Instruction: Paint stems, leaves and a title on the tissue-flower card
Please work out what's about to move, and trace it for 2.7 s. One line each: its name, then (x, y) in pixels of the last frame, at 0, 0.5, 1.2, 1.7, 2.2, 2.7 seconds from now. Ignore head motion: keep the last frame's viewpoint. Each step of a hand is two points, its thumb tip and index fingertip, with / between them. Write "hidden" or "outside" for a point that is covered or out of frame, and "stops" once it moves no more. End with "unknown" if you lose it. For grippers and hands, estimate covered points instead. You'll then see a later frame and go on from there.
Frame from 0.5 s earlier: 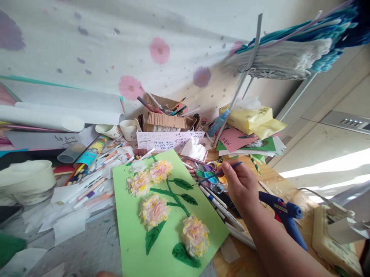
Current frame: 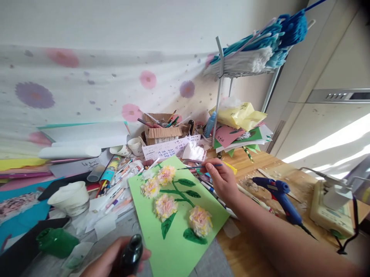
thin blue paintbrush: (199, 166) (191, 187) (180, 213) (183, 208) stops
right hand: (205, 162)/(204, 167) (204, 169)/(203, 178) (189, 200)/(187, 207) (193, 191)/(192, 197) (196, 188)/(193, 194) (196, 188)/(192, 194)

